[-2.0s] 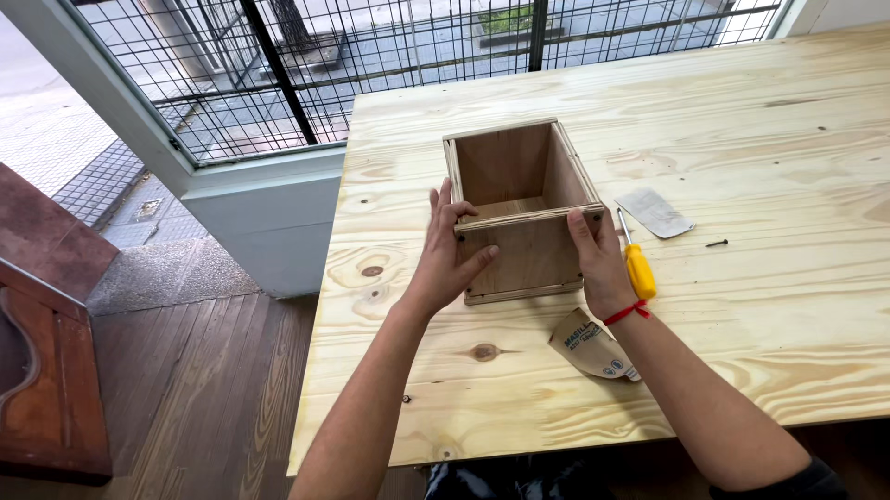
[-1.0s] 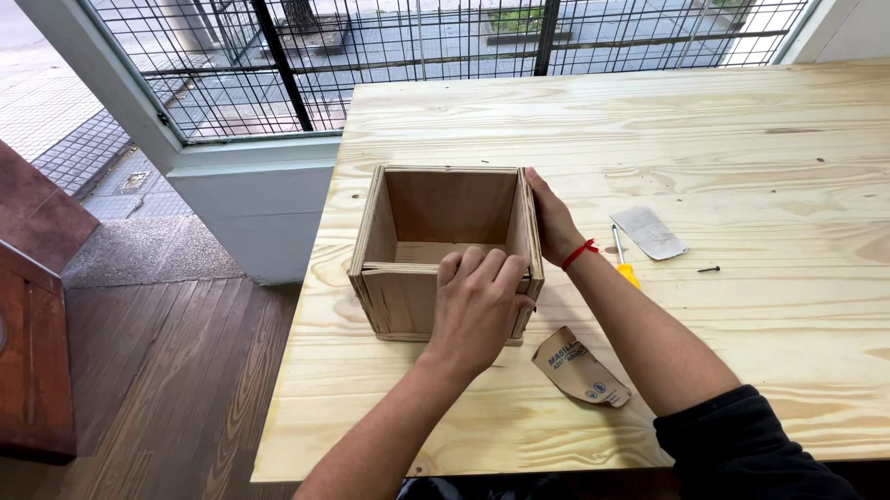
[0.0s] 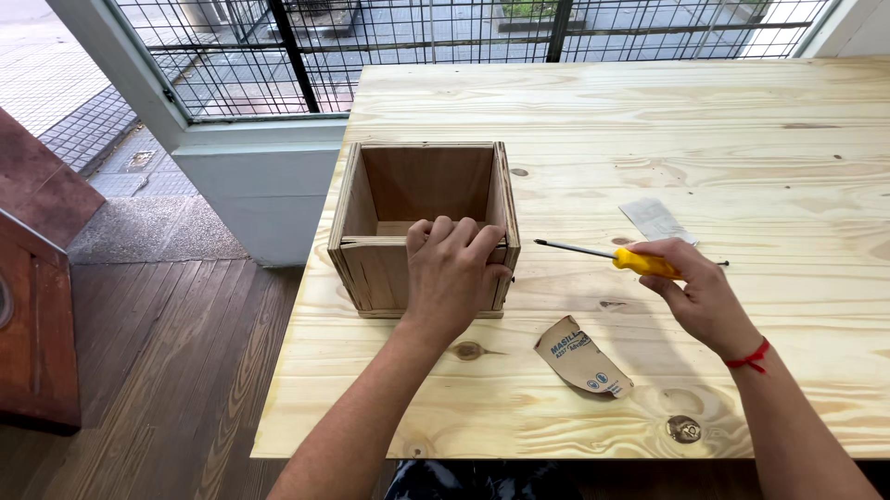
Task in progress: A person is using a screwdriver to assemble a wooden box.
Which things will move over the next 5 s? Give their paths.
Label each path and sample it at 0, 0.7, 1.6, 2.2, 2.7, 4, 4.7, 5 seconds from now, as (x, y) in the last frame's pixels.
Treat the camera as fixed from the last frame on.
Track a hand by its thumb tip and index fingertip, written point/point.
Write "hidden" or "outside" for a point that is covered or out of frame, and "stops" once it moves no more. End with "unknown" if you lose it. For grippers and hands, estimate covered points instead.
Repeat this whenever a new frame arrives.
yellow-handled screwdriver: (619, 257) (602, 249) (604, 244) (602, 252) (604, 245) (608, 247) stops
right hand: (648, 278)/(632, 249) (637, 264)/(623, 238) (640, 257)/(632, 227) (620, 270)/(622, 237) (628, 257)/(633, 225) (629, 259)/(635, 227) (625, 260)/(648, 234) (640, 252)/(657, 226)

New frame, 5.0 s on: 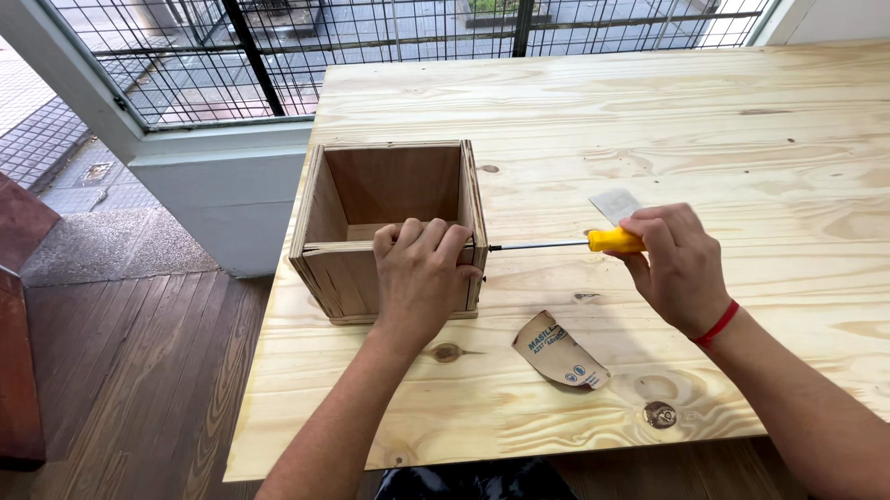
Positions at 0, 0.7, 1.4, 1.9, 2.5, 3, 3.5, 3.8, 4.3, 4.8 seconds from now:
right hand: (610, 249)/(625, 223) (613, 253)/(626, 225) (611, 252)/(617, 223) (614, 249)/(627, 220) (609, 271)/(625, 219) (615, 251)/(619, 228) (612, 256)/(643, 231) (616, 256)/(630, 229) (610, 263)/(636, 233) (608, 278)/(626, 230)

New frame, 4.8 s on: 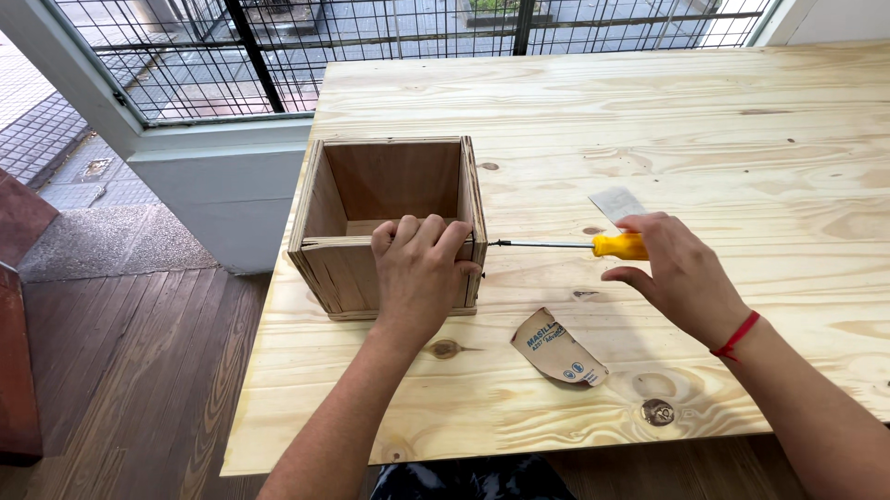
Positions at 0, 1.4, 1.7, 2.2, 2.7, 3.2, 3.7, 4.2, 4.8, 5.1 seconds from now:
yellow-handled screwdriver: (588, 246) (590, 328) stops
small black screw: (496, 243) (489, 242) (487, 242) (487, 243) (487, 242) (488, 242) (560, 225) (575, 234) stops
small black screw: (483, 274) (483, 274) (483, 274) (483, 274) (483, 274) (483, 274) (483, 274) (483, 274) (484, 270) (486, 244)
left hand: (478, 269)/(462, 239) (481, 268)/(461, 231) (480, 267)/(460, 231) (477, 268)/(461, 232) (478, 267)/(461, 231) (479, 268)/(461, 231) (476, 267)/(461, 233) (471, 262)/(459, 233) (438, 240)/(405, 224) (432, 185)/(402, 180)
right hand: (606, 275)/(624, 227) (489, 226)/(497, 265) (488, 242)/(493, 248) (489, 244)/(497, 256) (487, 243)/(495, 248) (492, 244)/(494, 251) (567, 230)/(569, 226) (581, 237)/(579, 234) (474, 193)/(468, 176) (479, 182)/(481, 160)

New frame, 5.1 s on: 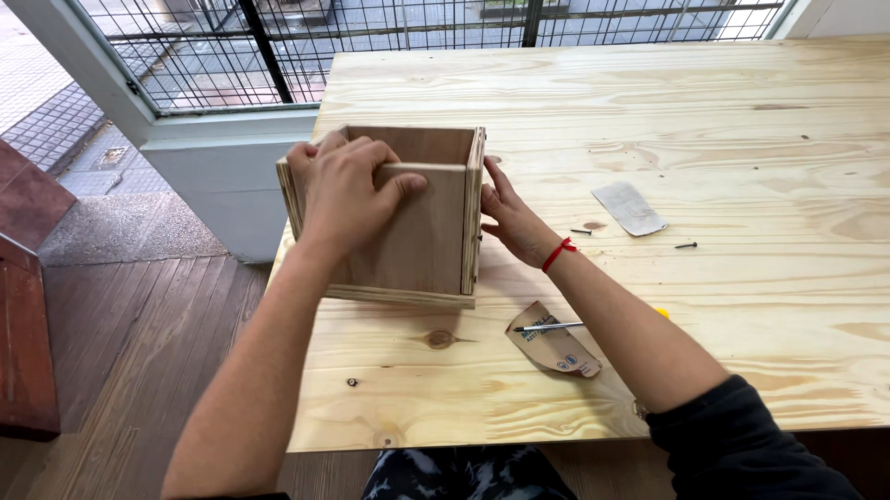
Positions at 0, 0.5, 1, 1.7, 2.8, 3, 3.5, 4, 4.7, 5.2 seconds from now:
plywood box: (389, 219) (410, 216) (418, 217) (402, 223) stops
yellow-handled screwdriver: (581, 324) (581, 324) (581, 324) (590, 323) (583, 194) stops
small black screw: (480, 237) (492, 205) (503, 177) (498, 184) stops
left hand: (429, 178)/(400, 173) (451, 139)/(430, 152) (456, 138)/(437, 141) (517, 258)/(486, 181) (500, 272)/(479, 180) (501, 271)/(481, 180) (494, 278)/(480, 185) (493, 287)/(479, 185) (509, 274)/(475, 185) (503, 276)/(477, 187)
right hand: (476, 176)/(481, 153) (500, 176)/(487, 214) (496, 187)/(476, 235) (621, 339)/(615, 300) (625, 216)/(623, 190) (625, 217)/(626, 191) (614, 209)/(629, 186) (617, 199)/(629, 171) (604, 213)/(619, 174) (609, 211)/(620, 187)

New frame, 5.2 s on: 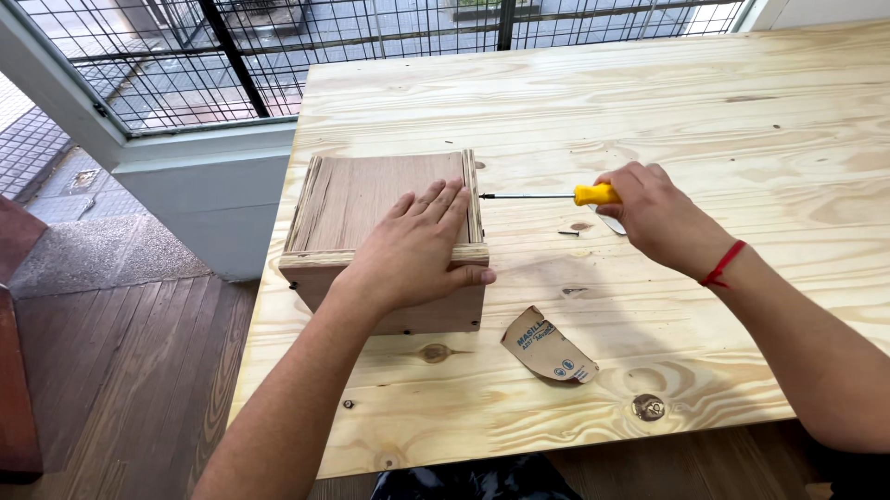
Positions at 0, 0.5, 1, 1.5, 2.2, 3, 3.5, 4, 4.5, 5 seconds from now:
left hand: (497, 283)/(464, 195) (493, 289)/(461, 195) (467, 305)/(463, 194) (456, 300)/(464, 196) (461, 296)/(464, 194) (461, 298)/(464, 197) (461, 289)/(469, 190) stops
right hand: (596, 211)/(605, 186) (594, 201)/(607, 174) (597, 196)/(607, 169) (591, 204)/(608, 173) (599, 189)/(608, 166) (604, 190)/(609, 164) (610, 192)/(618, 171) (605, 203)/(624, 172) (601, 208)/(604, 170) (606, 198)/(609, 179)

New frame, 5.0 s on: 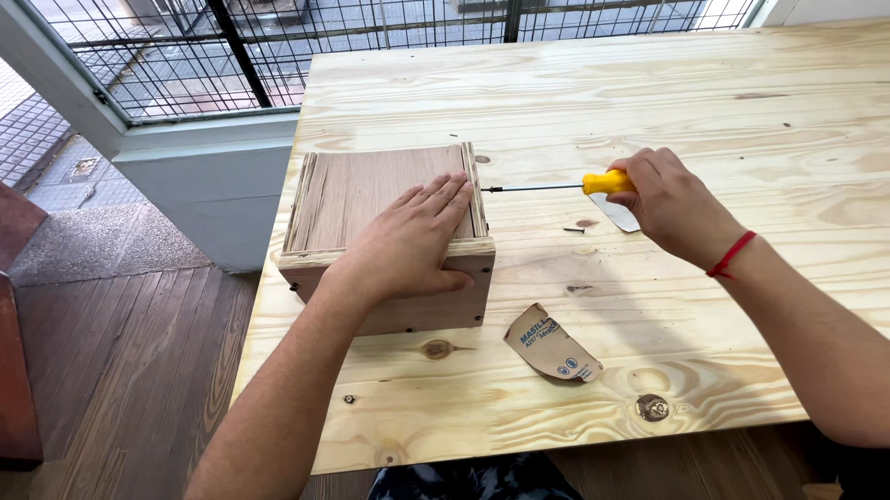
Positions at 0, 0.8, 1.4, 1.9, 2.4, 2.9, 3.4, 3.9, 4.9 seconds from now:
yellow-handled screwdriver: (578, 186) (581, 183) (584, 181) (585, 185) (585, 189) (589, 191) (572, 286) stops
right hand: (613, 194)/(616, 175) (612, 192)/(616, 169) (613, 197)/(620, 153) (615, 192)/(615, 170) (612, 204)/(635, 176) (616, 201)/(631, 177) (595, 295)/(592, 277) (484, 167)/(483, 199) (492, 190)/(505, 195)

